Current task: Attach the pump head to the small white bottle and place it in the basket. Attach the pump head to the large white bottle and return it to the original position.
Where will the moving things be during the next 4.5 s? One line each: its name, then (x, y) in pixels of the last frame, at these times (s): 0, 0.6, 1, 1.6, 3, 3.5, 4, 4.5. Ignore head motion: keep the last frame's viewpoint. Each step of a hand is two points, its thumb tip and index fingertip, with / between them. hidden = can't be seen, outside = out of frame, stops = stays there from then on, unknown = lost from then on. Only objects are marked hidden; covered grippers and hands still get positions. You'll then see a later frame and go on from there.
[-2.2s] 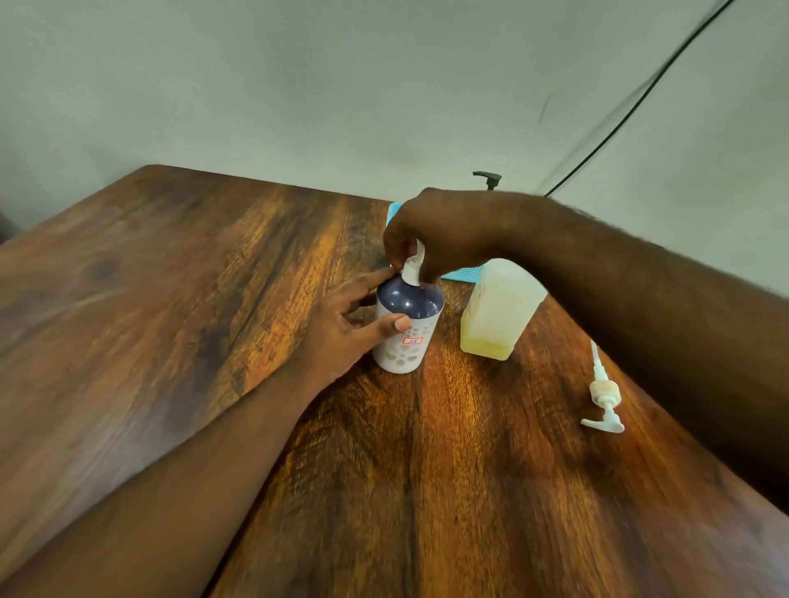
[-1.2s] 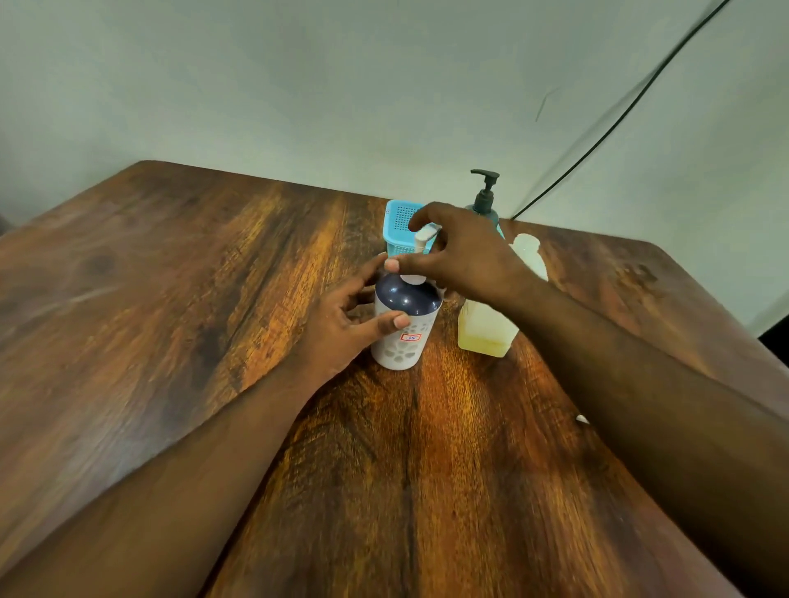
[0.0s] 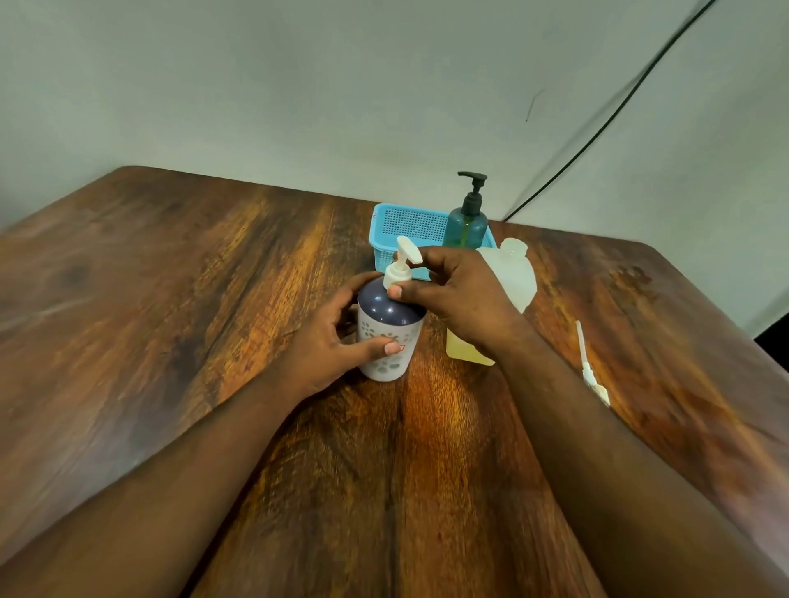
small white and purple bottle: (388, 330) (388, 330) (386, 329) (375, 253) (418, 226) stops
small white pump head: (402, 261) (400, 260) (401, 261) (375, 182) (425, 178) stops
white pump head with cream collar: (598, 391) (598, 391) (598, 391) (598, 391) (598, 391) (598, 391) (618, 347) (716, 145)
left hand: (396, 348)/(381, 272) (404, 356)/(381, 278) (407, 348)/(381, 276) (389, 268)/(371, 220) (385, 259)/(366, 223) (517, 352)/(456, 290) (506, 329)/(472, 266) (502, 331)/(471, 266)
right hand: (393, 284)/(391, 257) (387, 290)/(381, 268) (386, 284)/(386, 262) (407, 291)/(407, 273) (386, 327)/(387, 321) (593, 390)/(557, 362) (620, 356)/(611, 327) (725, 145)/(724, 129)

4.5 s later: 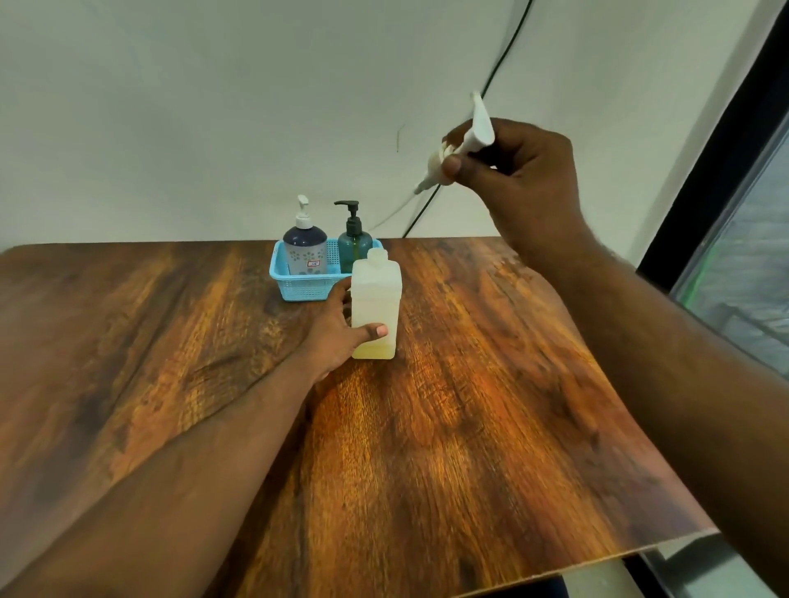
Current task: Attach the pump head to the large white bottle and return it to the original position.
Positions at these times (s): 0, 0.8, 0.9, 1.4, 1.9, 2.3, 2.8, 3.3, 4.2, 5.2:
white pump head with cream collar: (446, 162) (373, 227) (373, 237) (377, 246) stops
right hand: (448, 161)/(450, 151) (366, 230)/(370, 230) (369, 242)/(374, 244) (382, 246)/(371, 238) (373, 262)/(366, 244) (369, 254)/(375, 235) (364, 263)/(382, 242) (399, 247)/(411, 223) (371, 258)/(368, 244) (362, 261)/(366, 246)

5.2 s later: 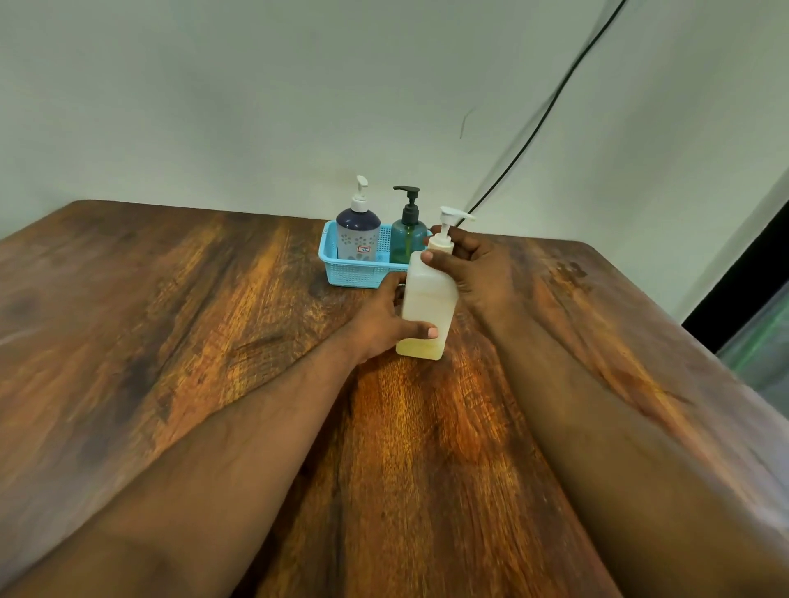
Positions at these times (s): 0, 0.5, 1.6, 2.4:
large translucent white bottle: (429, 303) (419, 309) (522, 273) (594, 236)
white pump head with cream collar: (441, 242) (433, 243) (559, 217) (614, 199)
left hand: (435, 332)/(415, 279) (425, 338)/(425, 286) (475, 350)/(460, 300) (541, 303)/(549, 264)
right hand: (424, 254)/(430, 239) (414, 257)/(416, 246) (521, 279)/(548, 256) (580, 234)/(624, 213)

